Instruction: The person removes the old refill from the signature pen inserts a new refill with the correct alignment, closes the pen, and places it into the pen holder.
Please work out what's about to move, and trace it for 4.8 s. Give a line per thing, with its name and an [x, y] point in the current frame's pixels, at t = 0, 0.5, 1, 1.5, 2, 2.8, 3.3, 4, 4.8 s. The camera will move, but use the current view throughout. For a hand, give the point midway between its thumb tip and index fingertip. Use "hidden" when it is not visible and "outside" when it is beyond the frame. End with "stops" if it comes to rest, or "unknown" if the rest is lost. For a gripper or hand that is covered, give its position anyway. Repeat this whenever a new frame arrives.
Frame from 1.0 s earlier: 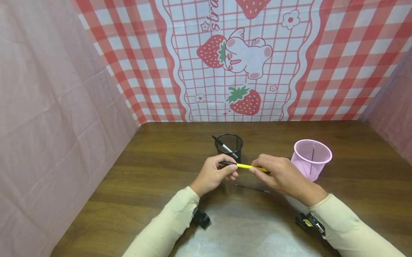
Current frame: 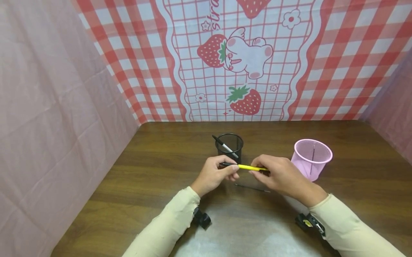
left hand: [241, 166] [242, 167] [242, 166] [239, 164] [240, 164] [240, 162] [240, 161] [243, 162] [239, 158]

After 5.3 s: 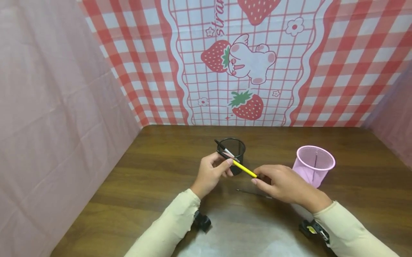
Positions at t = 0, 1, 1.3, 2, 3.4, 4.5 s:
yellow and black pen: [239, 166] [224, 151] [220, 149] [220, 149] [230, 158] [231, 156]
left hand: [236, 158] [222, 146] [218, 144] [219, 143] [230, 149] [226, 146]

